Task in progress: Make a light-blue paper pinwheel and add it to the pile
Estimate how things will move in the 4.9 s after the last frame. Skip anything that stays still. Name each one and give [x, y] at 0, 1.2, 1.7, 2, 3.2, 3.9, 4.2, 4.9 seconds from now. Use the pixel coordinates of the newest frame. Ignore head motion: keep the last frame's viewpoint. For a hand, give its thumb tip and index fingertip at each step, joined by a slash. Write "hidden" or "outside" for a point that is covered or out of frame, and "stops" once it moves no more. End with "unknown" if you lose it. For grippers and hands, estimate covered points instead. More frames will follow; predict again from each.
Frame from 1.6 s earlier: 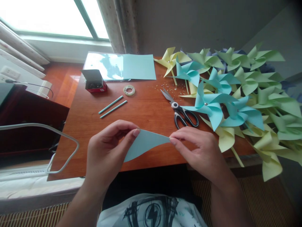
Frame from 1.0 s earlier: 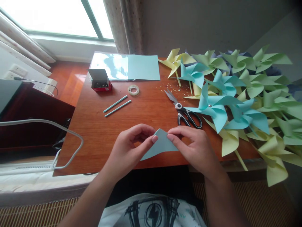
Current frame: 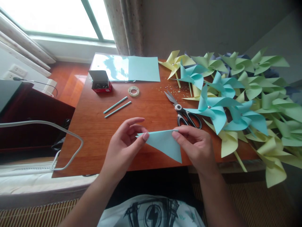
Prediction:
light-blue creased paper square: [167, 143] [158, 96] [154, 96] [154, 97] [151, 97] stops
black-and-white scissors: [182, 112] [180, 114] [186, 107] [189, 108] [176, 116] [175, 118] [176, 117] [178, 117]
left hand: [150, 135]/[147, 124] [158, 96]/[156, 101] [154, 95]/[152, 101] [154, 95]/[152, 101] [151, 95]/[150, 100] [150, 95]/[149, 98] stops
right hand: [173, 133]/[171, 136] [181, 126]/[184, 122] [187, 117]/[177, 120] [184, 120]/[183, 129] [173, 128]/[176, 129] [169, 133]/[176, 128] [171, 132]/[180, 128] [172, 131]/[180, 128]

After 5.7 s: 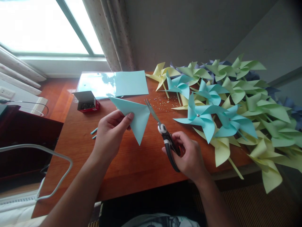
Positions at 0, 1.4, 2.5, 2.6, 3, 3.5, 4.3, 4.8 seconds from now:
light-blue creased paper square: [134, 116] [136, 116] [135, 117] [134, 117] [134, 118] [134, 117] [146, 131] [146, 138]
black-and-white scissors: [165, 134] [166, 128] [166, 126] [165, 126] [165, 126] [165, 126] [160, 128] [160, 128]
left hand: [135, 116]/[135, 116] [135, 116]/[135, 119] [135, 116]/[135, 119] [135, 116]/[135, 119] [134, 117]/[135, 119] [134, 117]/[134, 120] [148, 139]/[147, 140] [145, 144]/[149, 141]
right hand: [163, 150]/[171, 144] [167, 139]/[172, 138] [171, 136]/[174, 130] [171, 136]/[174, 130] [171, 135]/[173, 131] [171, 135]/[173, 129] [147, 146]/[158, 120] [152, 154]/[161, 124]

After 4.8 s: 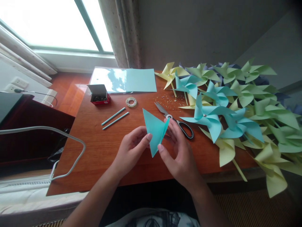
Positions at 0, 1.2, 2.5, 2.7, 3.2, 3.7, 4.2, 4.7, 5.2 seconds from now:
light-blue creased paper square: [155, 131] [163, 136] [170, 142] [169, 141] [164, 136] [164, 142] [162, 148] [164, 134] [165, 133]
left hand: [154, 136]/[157, 135] [150, 137]/[154, 130] [148, 139]/[155, 137] [147, 137]/[150, 135] [146, 132]/[147, 130] [150, 135]/[148, 126] [149, 135]/[143, 134] [148, 136]/[147, 133] [148, 134]/[147, 131]
right hand: [160, 146]/[170, 119] [170, 147]/[176, 120] [182, 146]/[180, 124] [183, 147]/[181, 125] [183, 143]/[181, 125] [180, 142]/[173, 135] [182, 148]/[177, 135] [192, 127]/[186, 118] [184, 132]/[174, 124]

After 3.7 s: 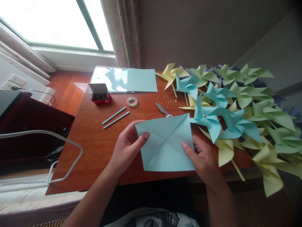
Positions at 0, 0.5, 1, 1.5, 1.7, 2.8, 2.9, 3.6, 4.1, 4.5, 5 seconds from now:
light-blue creased paper square: [166, 142] [163, 147] [165, 133] [166, 133] [166, 133] [146, 117] [143, 115] [122, 91] [138, 75] [139, 88] [138, 92]
black-and-white scissors: [166, 113] [166, 113] hidden hidden hidden [177, 128] [175, 125] [174, 125] [179, 129] [181, 128] [175, 138]
left hand: [151, 134]/[149, 125] [151, 135]/[144, 133] [150, 135]/[148, 132] [149, 134]/[148, 130] [150, 135]/[148, 130] [146, 134]/[143, 133] [145, 132]/[142, 128] [132, 114]/[128, 114] [145, 98]/[141, 99] [145, 103]/[145, 104] [153, 110]/[150, 106]
right hand: [181, 141]/[174, 135] [182, 147]/[178, 135] [193, 127]/[187, 119] [185, 131]/[175, 124] [185, 130]/[173, 126] [179, 131]/[178, 124] [180, 133]/[178, 126] [178, 139]/[180, 133] [180, 147]/[172, 143] [191, 138]/[177, 144] [181, 151]/[170, 152]

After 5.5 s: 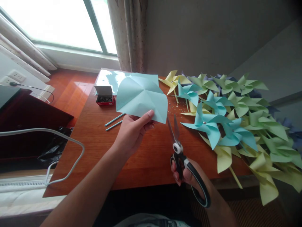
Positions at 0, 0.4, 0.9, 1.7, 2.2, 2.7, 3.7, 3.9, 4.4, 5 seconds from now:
light-blue creased paper square: [143, 97] [148, 100] [150, 102] [151, 103] [151, 102] [151, 102] [151, 102] [149, 103] [155, 109] [158, 112]
black-and-white scissors: [178, 150] [177, 156] [178, 154] [178, 153] [178, 152] [177, 152] [176, 152] [175, 154] [177, 153] [178, 149]
left hand: [156, 112]/[155, 114] [162, 118]/[159, 120] [166, 122]/[161, 124] [167, 123]/[162, 126] [167, 123]/[162, 125] [167, 122]/[162, 125] [161, 118]/[159, 117] [157, 114]/[156, 109] [162, 118]/[159, 112] [165, 121]/[162, 114]

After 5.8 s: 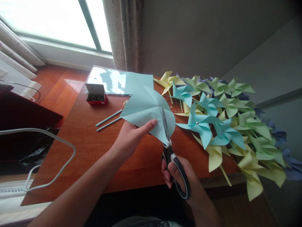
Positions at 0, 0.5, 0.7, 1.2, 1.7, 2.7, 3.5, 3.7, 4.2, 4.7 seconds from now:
light-blue creased paper square: [151, 112] [150, 111] [148, 110] [148, 110] [149, 111] [147, 112] [169, 116] [164, 121] [155, 107] [154, 107]
black-and-white scissors: [169, 150] [169, 149] [170, 150] [170, 150] [169, 150] [201, 151] [211, 128] [202, 133] [186, 147] [173, 158]
left hand: [157, 121]/[155, 114] [156, 122]/[155, 115] [156, 121]/[154, 113] [156, 121]/[152, 107] [157, 121]/[155, 109] [146, 114]/[148, 103] [160, 123]/[165, 122] [166, 127]/[161, 131] [152, 117]/[151, 120] [152, 117]/[150, 120]
right hand: [168, 162]/[166, 173] [167, 161]/[166, 172] [166, 162]/[167, 173] [168, 163]/[167, 173] [166, 162]/[166, 172] [190, 168]/[187, 163] [183, 130]/[188, 132] [176, 133]/[182, 135] [186, 162]/[176, 159] [173, 174]/[169, 175]

